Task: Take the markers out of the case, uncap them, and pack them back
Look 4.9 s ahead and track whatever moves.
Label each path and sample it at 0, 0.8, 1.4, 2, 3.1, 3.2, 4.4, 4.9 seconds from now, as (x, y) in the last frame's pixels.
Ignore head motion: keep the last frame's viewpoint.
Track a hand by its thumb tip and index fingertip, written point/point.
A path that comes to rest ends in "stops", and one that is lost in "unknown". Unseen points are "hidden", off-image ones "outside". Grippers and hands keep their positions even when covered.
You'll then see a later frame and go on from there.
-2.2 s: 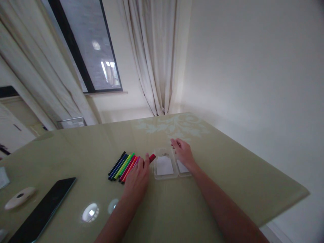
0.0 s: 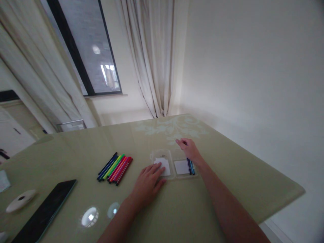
clear plastic marker case: (173, 165) (169, 166) (186, 159) (197, 157) stops
light blue marker: (192, 167) (150, 160) (136, 162) (136, 165) (146, 169) (139, 167) (149, 177) (148, 177)
purple marker: (189, 167) (148, 159) (131, 161) (125, 165) (125, 165) (125, 165) (125, 165) (136, 163)
light blue marker cap: hidden hidden hidden hidden (155, 163) (161, 153) (161, 155) hidden
left hand: (164, 179)/(165, 168) (147, 166)/(146, 162) (134, 167)/(131, 163) (134, 167)/(132, 168) (152, 166)/(145, 175) (149, 166)/(142, 171) (154, 172)/(150, 173) (138, 164)/(135, 166)
right hand: (177, 139)/(183, 147) (164, 150)/(166, 152) (184, 149)/(181, 145) (193, 145)/(190, 142) (156, 159)/(155, 161) (161, 153)/(160, 154) (162, 153)/(161, 150) (160, 153)/(158, 150)

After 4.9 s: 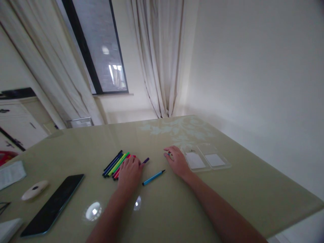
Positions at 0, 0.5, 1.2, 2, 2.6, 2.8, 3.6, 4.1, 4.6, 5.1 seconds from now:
purple marker: (143, 163) (153, 164) (152, 175) (147, 175) stops
brown marker: (128, 167) (128, 167) (128, 167) (128, 167) (145, 163) (154, 162) (145, 172) stops
red marker: (127, 168) (127, 168) (127, 168) (127, 168) (127, 168) (127, 168) (138, 164) (145, 162) (138, 160) (140, 176)
pink marker: (124, 168) (124, 168) (124, 168) (124, 168) (124, 168) (124, 168) hidden hidden hidden (131, 160)
red marker cap: hidden hidden hidden hidden hidden hidden hidden hidden (171, 150) (170, 158)
left hand: (142, 164)/(140, 165) (155, 167)/(154, 167) (160, 174)/(156, 168) (150, 171)/(147, 171) (145, 165)/(144, 166) (154, 165)/(154, 167) (137, 161)/(138, 163) (144, 163)/(145, 165) (146, 163)/(142, 163) (129, 160)/(127, 162)
right hand: (165, 154)/(163, 150) (157, 164)/(154, 166) (168, 157)/(166, 158) (168, 156)/(166, 156) (160, 160)/(157, 154) (156, 165)/(152, 164) (171, 154)/(165, 151) (161, 158)/(157, 153) (170, 151)/(166, 150) (171, 158)/(168, 159)

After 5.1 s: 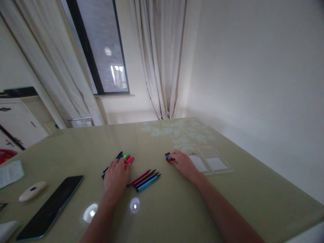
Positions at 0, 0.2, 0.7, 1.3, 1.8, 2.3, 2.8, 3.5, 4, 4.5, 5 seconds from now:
pink marker: (131, 161) (132, 163) (154, 165) (154, 168) (144, 173) (139, 175) stops
orange marker: (123, 169) (123, 169) (123, 169) (123, 169) (123, 169) (129, 162) (151, 163) (138, 165) (140, 172) stops
magenta marker: (121, 167) (121, 167) (121, 167) (121, 167) (121, 167) (121, 167) (121, 167) (121, 167) (121, 167) (134, 159) (154, 167)
orange marker cap: hidden hidden hidden hidden hidden hidden (157, 162) (172, 150) (167, 147) (167, 150) (167, 150)
left hand: (129, 161)/(127, 163) (131, 163)/(128, 165) (153, 167)/(154, 168) (156, 168)/(147, 173) (144, 165)/(139, 170) (128, 163)/(125, 166) (148, 165)/(148, 166) (142, 164)/(138, 161) (137, 163)/(139, 164) (135, 161)/(135, 162) (156, 169)/(151, 170)
right hand: (171, 160)/(168, 162) (170, 160)/(168, 161) (158, 168)/(155, 164) (158, 167)/(155, 166) (172, 161)/(171, 161) (170, 160)/(169, 162) (157, 167)/(155, 160) (173, 150)/(169, 150) (169, 147)/(167, 150) (163, 160)/(159, 155) (157, 168)/(154, 164)

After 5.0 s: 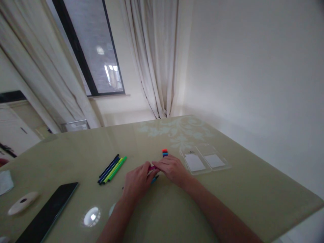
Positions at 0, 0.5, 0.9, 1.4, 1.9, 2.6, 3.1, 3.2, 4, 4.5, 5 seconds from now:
magenta marker: (151, 169) (141, 168) (134, 174) stops
green marker: (117, 169) (117, 169) (121, 163) (150, 165) (140, 170) (128, 175) stops
yellow marker: (113, 170) (113, 170) (113, 170) (113, 170) (113, 170) (118, 163) (121, 165) (127, 160) (129, 162) (125, 174) (125, 174)
dark green marker: (110, 171) (110, 171) (110, 171) (110, 171) (110, 171) hidden hidden hidden hidden hidden (118, 163)
green marker cap: hidden hidden hidden (156, 164) (163, 159) (173, 159) stops
left hand: (154, 170)/(150, 172) (139, 165)/(136, 169) (119, 166)/(117, 165) (143, 167)/(145, 166) (149, 169)/(140, 171) (118, 166)/(116, 166) (120, 165)/(118, 166) (127, 163)/(126, 163) (138, 163)/(132, 164) (122, 162)/(122, 162) (113, 165)/(113, 164)
right hand: (155, 169)/(151, 165) (172, 155)/(173, 158) (175, 157)/(173, 159) (157, 165)/(155, 160) (164, 161)/(160, 159) (177, 158)/(174, 158) (171, 156)/(170, 156) (165, 159)/(164, 155) (169, 154)/(165, 152) (176, 153)/(173, 154) (176, 153)/(174, 155)

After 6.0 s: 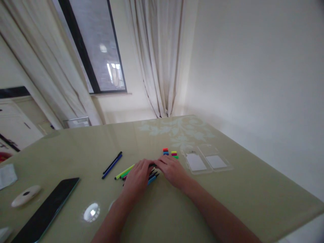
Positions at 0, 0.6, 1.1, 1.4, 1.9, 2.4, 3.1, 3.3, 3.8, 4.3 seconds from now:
dark green marker: (151, 164) (151, 167) (125, 159) (131, 165) (127, 168) stops
dark blue marker: (112, 167) (112, 167) (112, 167) (112, 167) (117, 160) (122, 160) (151, 170) (138, 166) (134, 162) (128, 165)
black marker: (112, 163) (112, 163) (112, 163) (112, 163) (112, 163) (112, 163) (112, 163) (112, 163) (112, 163) (120, 157)
dark blue marker cap: hidden hidden hidden hidden hidden hidden hidden (161, 159) (178, 158) (176, 157)
left hand: (151, 167)/(153, 166) (156, 169)/(147, 172) (131, 158)/(126, 162) (132, 162)/(129, 167) (113, 163)/(111, 162) (118, 162)/(116, 163) (156, 171)/(150, 171) (147, 165)/(138, 167) (130, 160)/(127, 160) (118, 159)/(119, 160)
right hand: (156, 167)/(153, 163) (155, 168)/(153, 166) (176, 153)/(174, 155) (177, 160)/(176, 160) (178, 159)/(176, 161) (177, 156)/(176, 157) (155, 171)/(153, 168) (161, 161)/(158, 160) (177, 159)/(177, 158) (174, 157)/(174, 157)

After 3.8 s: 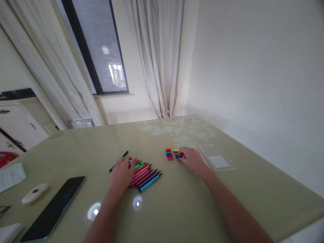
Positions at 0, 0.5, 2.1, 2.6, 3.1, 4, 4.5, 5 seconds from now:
light blue marker: (150, 182) (150, 182) (150, 182) (156, 176) (157, 176) (150, 175) (145, 172) (144, 172)
green marker: (139, 167) (139, 167) hidden (132, 173) (131, 174) hidden hidden hidden
yellow marker: (130, 171) (130, 171) hidden (125, 178) (126, 175) (122, 175) (120, 171) (120, 169)
dark blue marker: (137, 162) (131, 165) hidden (128, 169) (127, 167) hidden hidden hidden
black marker: (122, 159) (127, 155) (135, 165) (131, 166) (130, 168) (123, 183) (124, 176) (119, 171)
left hand: (133, 160)/(130, 160) (122, 159)/(122, 160) (140, 163)/(132, 161) (164, 176)/(148, 161) (164, 174)/(147, 160) (155, 170)/(137, 158) (150, 168)/(135, 155) (150, 168)/(136, 155)
right hand: (179, 159)/(179, 158) (177, 157)/(176, 157) (179, 145)/(176, 145) (179, 148)/(175, 147) (179, 150)/(175, 150) (196, 148)/(195, 148) (197, 150)/(195, 149) (199, 151)/(196, 149)

